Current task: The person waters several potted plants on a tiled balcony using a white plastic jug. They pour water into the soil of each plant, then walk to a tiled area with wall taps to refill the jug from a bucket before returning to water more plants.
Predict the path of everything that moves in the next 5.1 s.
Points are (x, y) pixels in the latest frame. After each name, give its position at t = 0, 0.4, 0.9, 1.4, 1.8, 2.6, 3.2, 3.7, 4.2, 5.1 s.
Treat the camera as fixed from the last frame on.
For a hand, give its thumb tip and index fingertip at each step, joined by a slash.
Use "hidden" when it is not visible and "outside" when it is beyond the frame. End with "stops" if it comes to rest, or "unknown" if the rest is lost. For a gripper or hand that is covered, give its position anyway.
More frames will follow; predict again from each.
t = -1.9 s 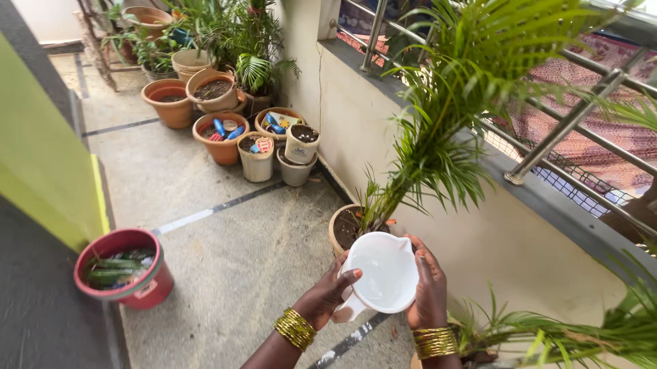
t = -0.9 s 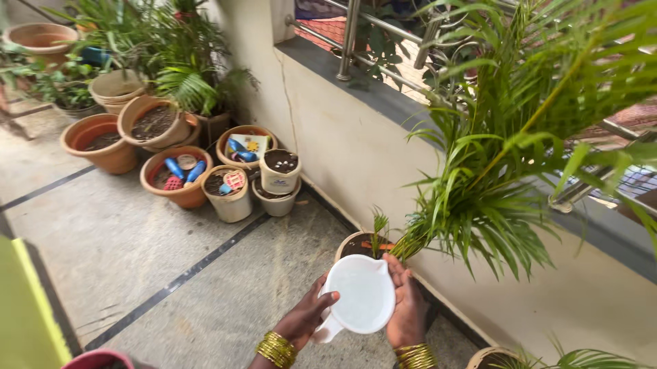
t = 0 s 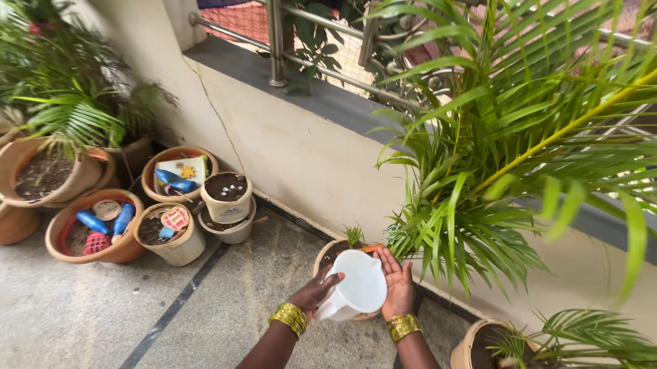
white plastic jug: (354, 284) (357, 258) (358, 250) (355, 245) (355, 246) (359, 244) (366, 244) (366, 241) (357, 243) (370, 239)
left hand: (342, 276)/(329, 267) (350, 244)/(335, 242) (356, 233)/(341, 235) (357, 227)/(346, 226) (356, 227)/(347, 229) (360, 227)/(345, 229) (367, 230)/(350, 233) (360, 228)/(345, 232) (326, 235)/(340, 241) (336, 227)/(353, 231)
right hand: (412, 261)/(385, 248) (412, 241)/(387, 229) (412, 235)/(388, 226) (411, 235)/(386, 227) (415, 237)/(387, 226) (397, 225)/(385, 221) (361, 247)/(365, 241) (348, 250)/(361, 241) (349, 245)/(358, 240) (370, 240)/(378, 235)

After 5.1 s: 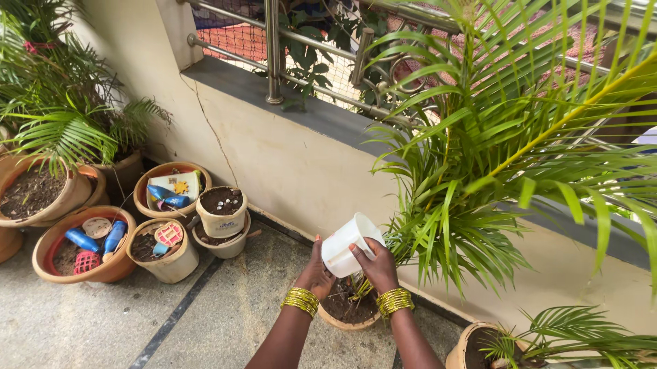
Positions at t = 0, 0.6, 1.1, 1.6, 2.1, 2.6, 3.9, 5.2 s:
white plastic jug: (351, 245) (343, 240) (337, 245) (341, 241) (354, 247) (373, 285) (490, 329) (448, 306)
left hand: (315, 236)/(333, 238) (305, 230)/(326, 239) (300, 234)/(320, 245) (305, 232)/(324, 241) (313, 240)/(331, 248) (337, 275)/(352, 277) (432, 315)/(456, 328) (405, 289)/(423, 299)
right hand: (351, 247)/(359, 240) (334, 244)/(346, 234) (332, 243)/(341, 237) (334, 242)/(346, 233) (338, 257)/(355, 243) (353, 294)/(371, 281) (476, 351)/(495, 328) (450, 314)/(458, 299)

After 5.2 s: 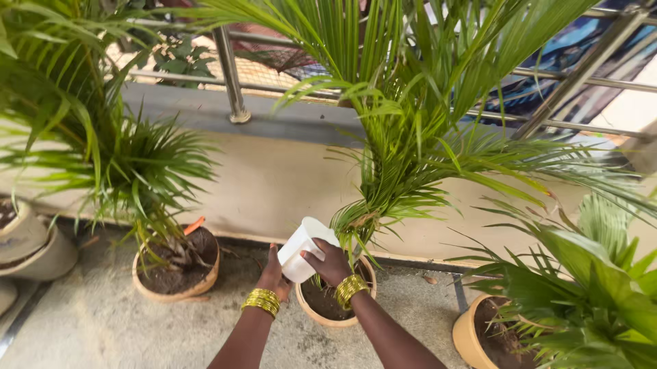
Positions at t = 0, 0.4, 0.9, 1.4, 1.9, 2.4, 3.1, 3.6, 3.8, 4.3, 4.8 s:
white plastic jug: (307, 249) (292, 241) (295, 237) (296, 235) (293, 229) (289, 232) (294, 220) (295, 214) (300, 211) (318, 233) (306, 233)
left hand: (271, 245)/(292, 250) (259, 240)/(277, 247) (263, 232)/(278, 238) (262, 234)/(272, 238) (257, 230)/(276, 235) (254, 232)/(271, 240) (265, 217)/(278, 221) (263, 214)/(276, 220) (265, 213)/(280, 216) (290, 227)/(303, 232) (275, 228)/(289, 232)
right hand: (302, 254)/(310, 240) (294, 240)/(298, 229) (297, 234)/(302, 226) (294, 236)/(301, 225) (290, 235)/(297, 220) (290, 233)/(297, 223) (303, 213)/(305, 209) (301, 216)/(305, 206) (302, 216)/(309, 202) (333, 225)/(333, 220) (320, 224)/(318, 222)

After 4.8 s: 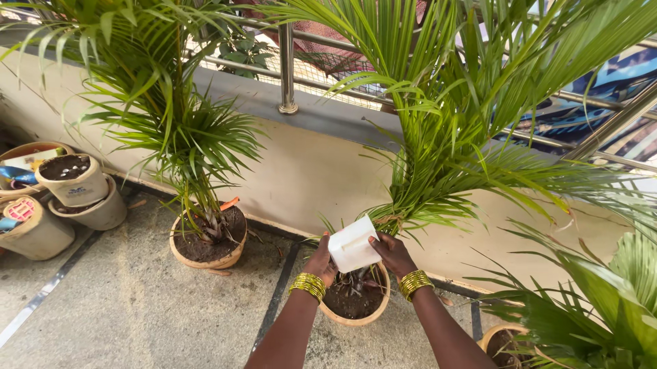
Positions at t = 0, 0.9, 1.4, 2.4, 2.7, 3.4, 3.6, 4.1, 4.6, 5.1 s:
white plastic jug: (354, 244) (342, 232) (350, 234) (342, 235) (340, 237) (334, 237) (334, 239) (341, 239) (347, 236) (338, 240)
left hand: (325, 232)/(338, 238) (310, 229)/(326, 234) (321, 222)/(332, 233) (312, 224)/(323, 232) (309, 223)/(321, 235) (299, 221)/(316, 232) (296, 221)/(315, 230) (300, 220)/(319, 231) (305, 218)/(325, 232) (292, 231)/(315, 241)
right hand: (370, 239)/(369, 235) (351, 234)/(357, 222) (366, 231)/(368, 225) (361, 229)/(360, 223) (358, 230)/(358, 227) (354, 231)/(353, 229) (355, 233)/(354, 232) (365, 233)/(362, 232) (376, 233)/(371, 230) (368, 237)/(364, 233)

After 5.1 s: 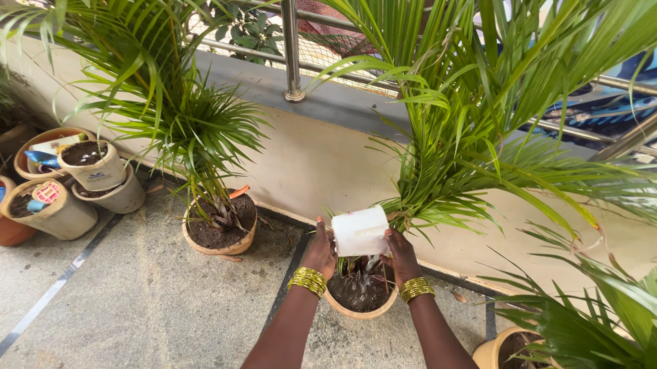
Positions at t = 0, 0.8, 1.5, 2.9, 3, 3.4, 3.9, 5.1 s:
white plastic jug: (359, 232) (390, 252) (438, 257) (507, 368) outside outside outside outside
left hand: (317, 217)/(337, 230) (346, 245)/(367, 256) (385, 243)/(410, 257) (466, 324)/(476, 356) (461, 326)/(473, 359) (448, 335)/(459, 363) outside outside
right hand: (389, 232)/(386, 229) (410, 259)/(412, 249) (468, 276)/(464, 263) outside outside outside outside outside

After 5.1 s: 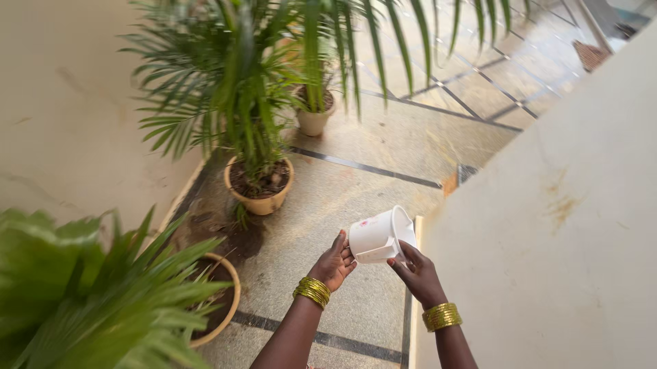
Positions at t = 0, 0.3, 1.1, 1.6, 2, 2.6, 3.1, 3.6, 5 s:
white plastic jug: (381, 236) (397, 209) (437, 127) (446, 113) (453, 108) (434, 69) (441, 41) (432, 19) outside
left hand: (340, 232)/(352, 240) (358, 204)/(369, 215) (403, 130)/(409, 139) (413, 119)/(418, 126) (424, 106)/(426, 116) (411, 69)/(414, 80) (419, 37)/(421, 52) (420, 19)/(417, 36) outside
right hand: (390, 261)/(395, 242) (410, 224)/(415, 211) (456, 132)/(452, 128) (462, 117)/(459, 115) (467, 110)/(463, 112) (448, 67)/(445, 70) (455, 37)/(452, 42) (440, 13)/(439, 20) outside

